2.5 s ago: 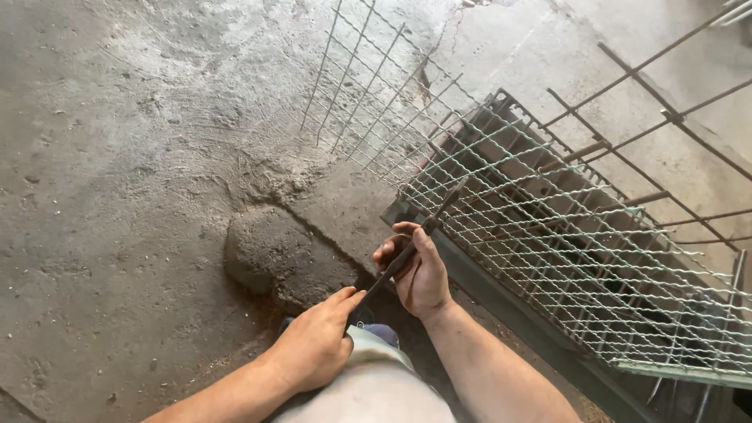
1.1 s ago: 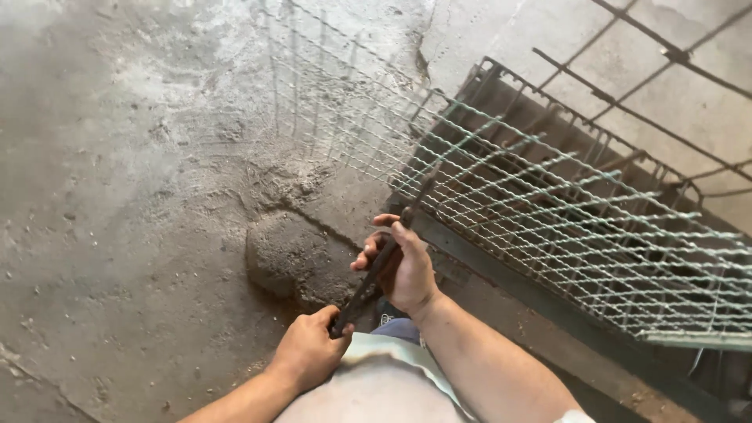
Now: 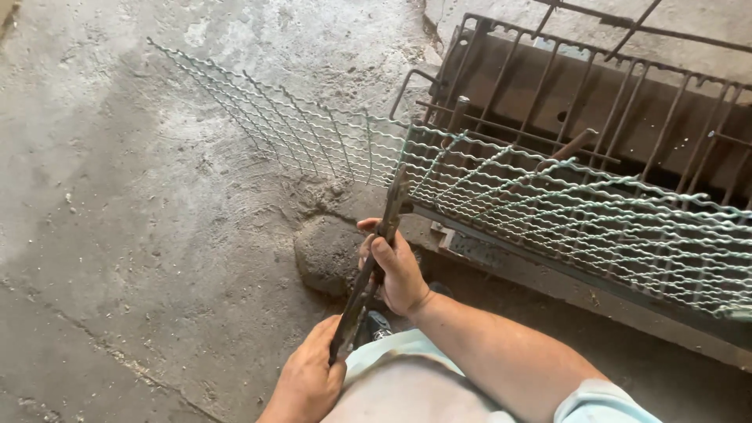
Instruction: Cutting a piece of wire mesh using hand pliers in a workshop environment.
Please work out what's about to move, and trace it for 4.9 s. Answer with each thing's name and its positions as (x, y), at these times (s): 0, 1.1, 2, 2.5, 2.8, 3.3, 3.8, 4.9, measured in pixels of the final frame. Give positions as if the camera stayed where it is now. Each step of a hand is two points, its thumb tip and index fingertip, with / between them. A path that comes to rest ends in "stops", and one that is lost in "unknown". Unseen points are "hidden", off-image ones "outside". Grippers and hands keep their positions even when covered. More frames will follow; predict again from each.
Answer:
long-handled dark metal cutting pliers: (377, 250) (375, 254) (375, 254) (376, 255) (378, 251) (378, 249) (379, 252) (377, 267)
left hand: (336, 361)/(349, 317) (327, 366)/(348, 323) (333, 363)/(349, 320) (346, 363)/(343, 304) (358, 353)/(367, 336) (373, 332)/(357, 347) (377, 332)/(359, 343) (346, 365)/(367, 313)
right hand: (377, 242)/(361, 227) (367, 252)/(357, 236) (367, 247)/(355, 235) (368, 246)/(357, 237) (371, 245)/(362, 237) (361, 250)/(360, 234) (353, 259)/(362, 236) (357, 260)/(364, 233)

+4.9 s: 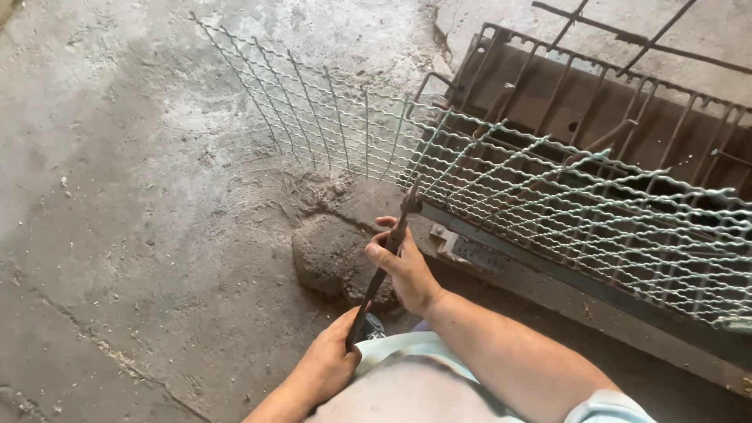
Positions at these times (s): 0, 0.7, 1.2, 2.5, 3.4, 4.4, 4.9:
left hand: (350, 354)/(373, 304) (347, 358)/(371, 307) (348, 357)/(371, 304) (364, 336)/(376, 305) (368, 324)/(370, 303) (346, 355)/(370, 313) (355, 347)/(366, 297)
right hand: (369, 248)/(376, 224) (373, 242)/(378, 224) (374, 240)/(378, 222) (374, 236)/(378, 226) (375, 233)/(377, 227) (384, 237)/(380, 233) (381, 230)/(380, 224)

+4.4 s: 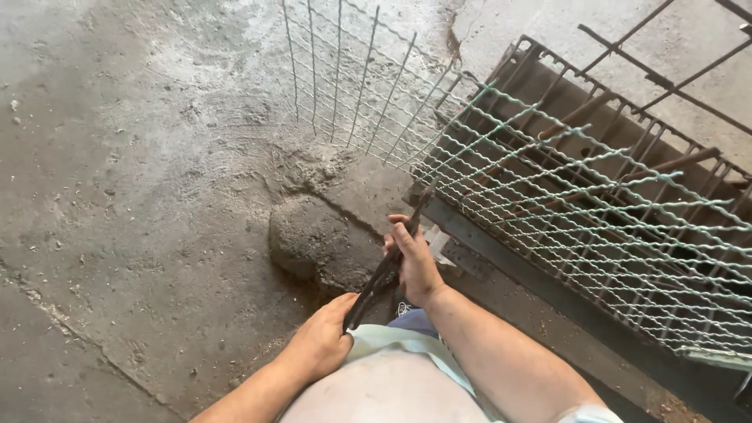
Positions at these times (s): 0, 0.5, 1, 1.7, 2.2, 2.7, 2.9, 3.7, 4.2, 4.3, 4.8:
left hand: (342, 337)/(370, 297) (347, 329)/(365, 282) (344, 328)/(365, 277) (345, 324)/(367, 275) (367, 306)/(365, 296) (361, 308)/(369, 284) (356, 324)/(370, 285) (352, 326)/(364, 286) (364, 317)/(362, 283) (365, 316)/(365, 290) (364, 307)/(355, 315)

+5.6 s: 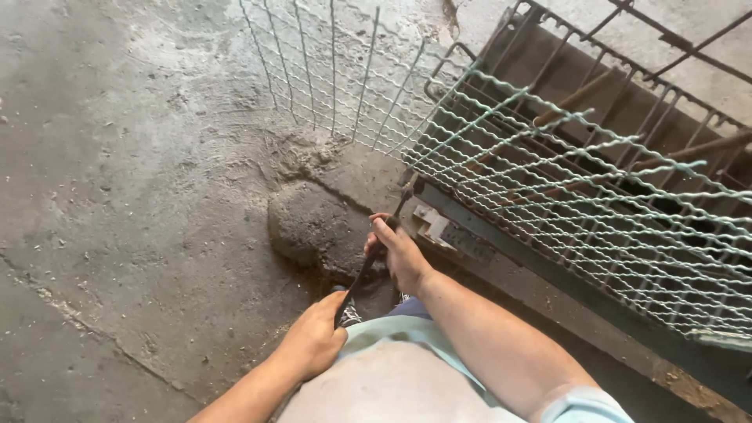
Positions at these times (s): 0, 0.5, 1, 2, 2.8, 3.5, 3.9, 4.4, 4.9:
long-handled dark metal cutting pliers: (376, 249) (373, 246) (371, 238) (387, 235) (365, 256) (329, 283) (338, 285) (351, 273) (358, 273)
left hand: (339, 330)/(352, 291) (333, 331)/(356, 302) (332, 297)/(346, 246) (333, 319)/(345, 262) (335, 326)/(326, 321) (326, 335)/(339, 328) (327, 336)/(322, 347) (342, 316)/(321, 338) (353, 312)/(333, 330)
right hand: (377, 220)/(373, 219) (381, 211)/(370, 220) (402, 189)/(374, 213) (401, 201)/(387, 235) (374, 225)/(370, 235) (334, 279)/(329, 282) (347, 286)/(343, 286) (411, 227)/(421, 187) (411, 200)/(425, 160)

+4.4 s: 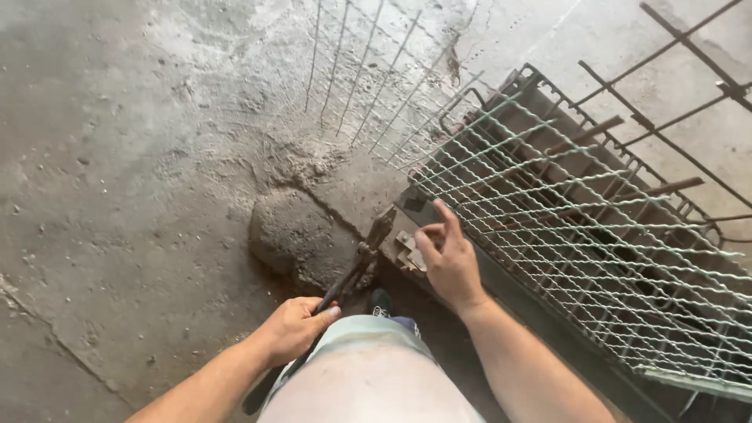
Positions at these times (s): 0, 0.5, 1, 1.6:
left hand: (339, 311)/(316, 328) (349, 308)/(329, 322) (347, 308)/(344, 318) (350, 318)/(360, 309)
right hand: (418, 236)/(431, 203) (424, 211)/(438, 180) (428, 215)/(433, 153) (434, 215)/(419, 164)

